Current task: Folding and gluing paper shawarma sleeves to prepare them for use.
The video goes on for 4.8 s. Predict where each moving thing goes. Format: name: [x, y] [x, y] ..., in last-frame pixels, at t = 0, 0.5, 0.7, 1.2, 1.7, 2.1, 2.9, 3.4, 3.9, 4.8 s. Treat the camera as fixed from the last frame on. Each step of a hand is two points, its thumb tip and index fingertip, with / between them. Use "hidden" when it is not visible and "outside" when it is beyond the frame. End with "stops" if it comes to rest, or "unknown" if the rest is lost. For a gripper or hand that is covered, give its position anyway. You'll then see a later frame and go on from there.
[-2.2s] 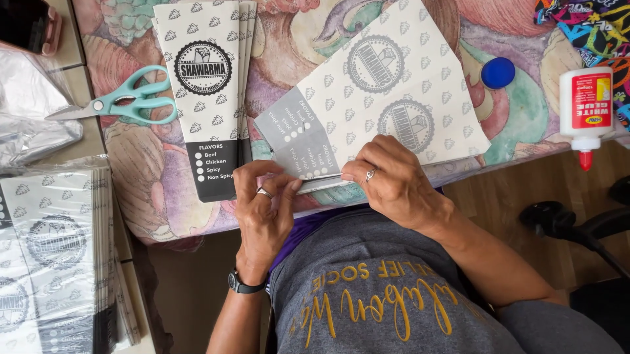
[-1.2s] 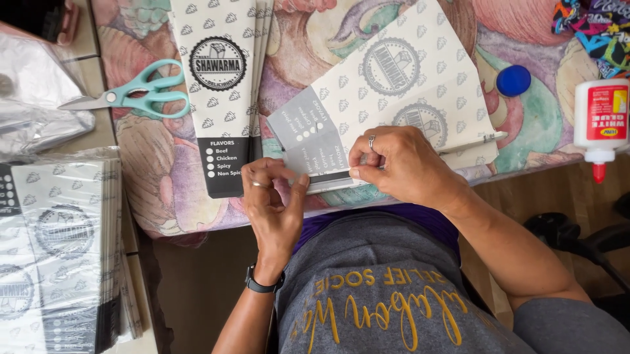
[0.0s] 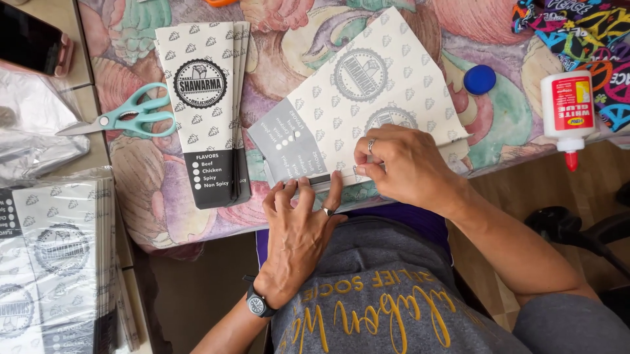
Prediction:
blue bottle cap: [479, 80] [479, 80] [479, 80] [479, 80] [479, 80] [479, 80] [476, 93] [466, 148] [473, 143] [396, 161]
left hand: [345, 214]/[343, 174] [344, 218]/[362, 170] [340, 210]/[364, 168] [304, 193]/[374, 167] [306, 195]/[373, 165] [309, 194]/[373, 165] [307, 197]/[373, 166] [307, 197]/[373, 164] [306, 195]/[374, 163] [342, 197]/[335, 172]
right hand: [361, 165]/[368, 165] [380, 159]/[389, 159] [383, 159]/[394, 157] [402, 156]/[410, 153] [418, 151]/[428, 152] [431, 145]/[442, 139] [456, 108]/[468, 99] [450, 159]/[452, 146] [457, 153]/[463, 139] [384, 172]/[382, 160]

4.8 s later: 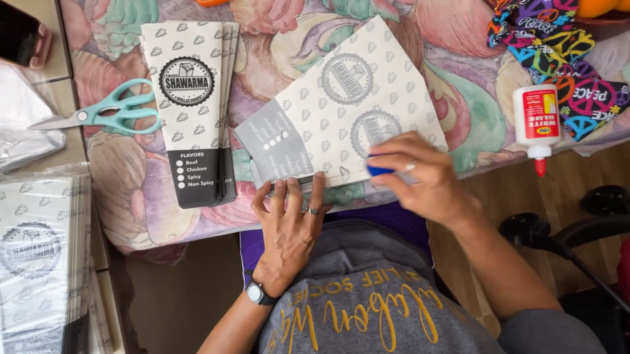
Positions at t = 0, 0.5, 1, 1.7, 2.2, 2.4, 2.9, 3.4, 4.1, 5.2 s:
printed shawarma paper sleeve: [343, 114] [342, 111] [338, 114] [339, 115] [341, 115] [338, 117] [337, 119] [332, 116] [335, 115] [339, 140]
blue bottle cap: [380, 165] [315, 177] hidden hidden [242, 173] [234, 173] stops
left hand: [327, 200]/[321, 175] [327, 198]/[323, 173] [340, 191]/[334, 174] [296, 195]/[293, 181] [237, 184]/[237, 166] [269, 191]/[279, 187] [263, 191]/[269, 206] [315, 202]/[305, 188] [329, 194]/[308, 166] [282, 171]/[281, 166]
right hand: [368, 176]/[366, 164] [308, 184]/[308, 152] [347, 181]/[349, 167] [351, 180]/[350, 169] [349, 183]/[350, 168] [349, 181]/[350, 169] [346, 173]/[351, 169] [348, 165]/[351, 168] [306, 74]/[302, 61] [335, 162]/[332, 163]

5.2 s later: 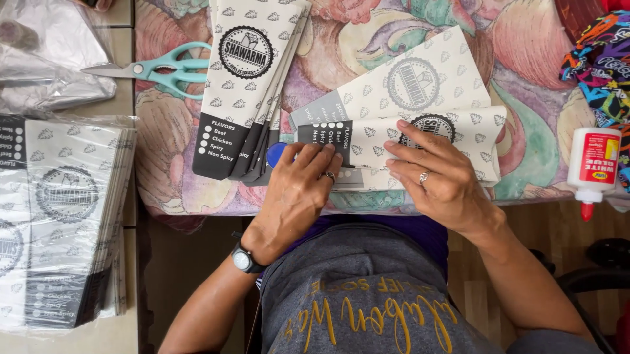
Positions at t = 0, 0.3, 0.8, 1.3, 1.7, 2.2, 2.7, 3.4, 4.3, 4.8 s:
printed shawarma paper sleeve: [402, 145] [405, 144] [409, 144] [410, 145] [406, 147] [406, 146] [421, 148] [403, 143] stops
blue bottle cap: [280, 155] [280, 155] [280, 155] [280, 155] [280, 155] [260, 157] [340, 128] [485, 109] [479, 163] [480, 138]
left hand: [337, 164]/[336, 160] [334, 163]/[340, 156] [335, 160]/[347, 157] [344, 169]/[350, 174] [388, 197]/[397, 161] [366, 192]/[367, 178] [378, 192]/[393, 167] [384, 198]/[398, 165] [387, 204]/[398, 165] [388, 206]/[400, 166]
right hand: [391, 165]/[388, 166] [436, 165]/[433, 166] [454, 169]/[452, 169] [456, 169]/[460, 172] [456, 171]/[456, 171] [267, 164]/[266, 164] [333, 135]/[324, 129] [465, 123]/[465, 112] [476, 160]/[480, 145] [462, 148]/[467, 134]

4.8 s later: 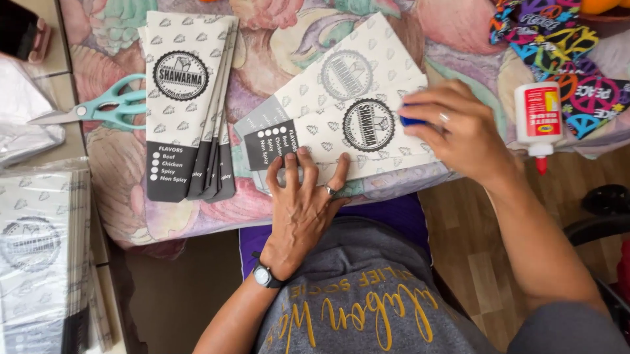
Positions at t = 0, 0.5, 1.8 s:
printed shawarma paper sleeve: [346, 135] [352, 133] [193, 60]
blue bottle cap: [412, 115] [281, 130] [448, 89]
left hand: [349, 196]/[346, 156] [342, 203]/[343, 161] [159, 114]/[142, 84]
right hand: [399, 128]/[398, 114] [284, 141]/[271, 128] [459, 139]/[456, 131]

